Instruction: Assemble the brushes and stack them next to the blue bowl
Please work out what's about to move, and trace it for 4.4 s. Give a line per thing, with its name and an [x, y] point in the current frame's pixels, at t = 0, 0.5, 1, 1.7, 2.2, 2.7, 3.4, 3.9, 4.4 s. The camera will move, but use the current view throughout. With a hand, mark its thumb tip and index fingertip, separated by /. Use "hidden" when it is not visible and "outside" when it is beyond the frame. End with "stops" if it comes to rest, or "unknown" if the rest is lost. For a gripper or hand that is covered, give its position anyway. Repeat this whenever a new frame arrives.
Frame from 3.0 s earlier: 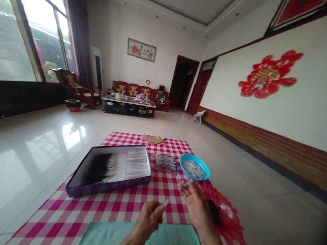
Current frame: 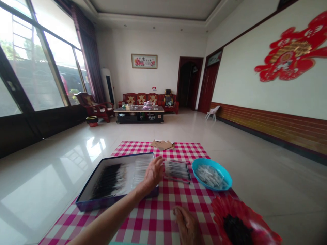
translucent pen barrel: hidden hidden [170, 206] [168, 209] [168, 210] [163, 208] [163, 208] [164, 209] [162, 211]
clear pen cap: hidden hidden [156, 206] hidden hidden [146, 209] [145, 210] [146, 213] [145, 215]
left hand: [161, 166]/[163, 160] [181, 191]/[182, 189] [181, 206]/[183, 209] [172, 210]/[173, 216] [174, 210]/[173, 214] [173, 210]/[173, 212] [172, 211]/[172, 214] [173, 212]/[172, 216] [170, 210]/[172, 213]
right hand: [178, 209]/[174, 211] [190, 206]/[186, 202] [193, 205]/[188, 204] [179, 209]/[178, 206] [180, 208]/[178, 207] [179, 209]/[178, 202] [179, 209]/[179, 202] [178, 210]/[178, 207] [181, 209]/[180, 204]

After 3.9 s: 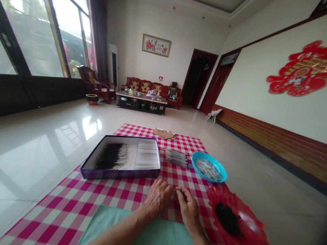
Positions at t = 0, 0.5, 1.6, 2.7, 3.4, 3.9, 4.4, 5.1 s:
translucent pen barrel: [163, 189] [162, 189] [162, 190] [158, 188] hidden hidden [149, 175] [170, 186]
clear pen cap: [147, 189] [146, 190] [147, 190] [145, 185] hidden hidden [150, 183] [178, 191]
left hand: [172, 192]/[170, 195] [170, 190]/[170, 193] [171, 192]/[175, 192] [174, 193]/[175, 192] [144, 169]/[146, 169] [118, 148]/[117, 144] [154, 152]/[156, 163] [168, 184]/[168, 176]
right hand: [178, 191]/[176, 189] [181, 190]/[179, 187] [182, 191]/[178, 187] [194, 191]/[190, 189] [186, 189]/[185, 186] unknown

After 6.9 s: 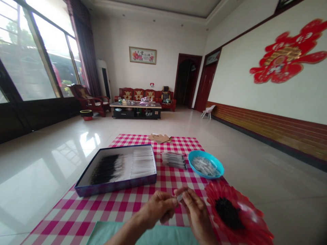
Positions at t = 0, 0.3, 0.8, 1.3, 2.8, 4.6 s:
translucent pen barrel: [173, 202] [176, 196] [176, 198] [178, 196] [163, 186] hidden
clear pen cap: [180, 197] [181, 190] [182, 193] [184, 192] [170, 184] hidden
left hand: [177, 200]/[173, 214] [178, 197]/[175, 208] [179, 196]/[178, 206] [181, 196]/[181, 203] [162, 186]/[164, 189] [166, 194]/[169, 198]
right hand: [185, 194]/[181, 190] [187, 192]/[182, 184] [185, 193]/[181, 189] [187, 189]/[182, 183] [176, 193]/[174, 187] [168, 154]/[170, 152]

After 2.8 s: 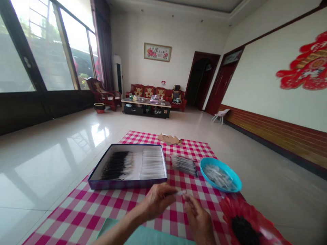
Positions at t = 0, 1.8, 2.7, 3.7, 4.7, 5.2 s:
pile of black-tipped pens: [184, 165] [182, 166] [182, 181] [183, 180] [184, 184] [184, 184]
left hand: [175, 195]/[177, 197] [175, 201]/[178, 205] [173, 201]/[177, 205] [173, 201]/[175, 206] [167, 186]/[169, 194] [176, 210]/[181, 210]
right hand: [188, 203]/[186, 196] [178, 157]/[180, 156] [177, 173]/[179, 167] [176, 185]/[177, 174] [192, 211]/[185, 202] [188, 212]/[182, 205]

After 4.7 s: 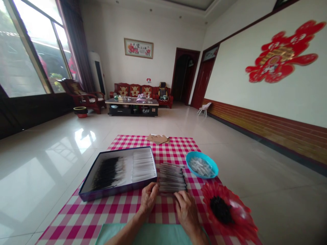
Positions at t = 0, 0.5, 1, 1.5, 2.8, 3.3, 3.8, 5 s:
translucent pen barrel: [166, 194] [166, 198] [165, 199] [159, 205] stops
left hand: [157, 184]/[159, 191] [166, 203]/[170, 201] [161, 201]/[164, 198] [165, 205]/[167, 207] [166, 204]/[165, 209] [166, 204]/[165, 209] [166, 204]/[165, 209] [167, 205]/[168, 206]
right hand: [180, 200]/[173, 195] [176, 202]/[171, 197] [179, 197]/[176, 196] [175, 199]/[173, 202] [175, 200]/[172, 202] [175, 201]/[173, 199] [176, 202]/[174, 200] [175, 203]/[172, 202]

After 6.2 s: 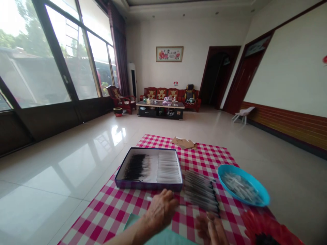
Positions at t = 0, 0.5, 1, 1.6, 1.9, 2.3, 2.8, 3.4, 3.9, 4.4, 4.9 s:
translucent pen barrel: [162, 202] [169, 199] [177, 195] [186, 209] [193, 221] [196, 231] [195, 217] [198, 228] [196, 217] [199, 231] [200, 220]
clear pen cap: [150, 199] [164, 201] [181, 204] [199, 220] [201, 223] [204, 229] [205, 218] [206, 225] [203, 217] [207, 227] [207, 218]
left hand: [172, 203]/[173, 207] [139, 164]/[139, 169] [175, 174]/[180, 188] [193, 224]/[192, 227] [192, 221]/[191, 224] [200, 232]/outside [194, 217]/[196, 220] [201, 228]/[201, 242] [195, 217]/[196, 221] [203, 226]/[202, 241] [200, 222]/[201, 228]

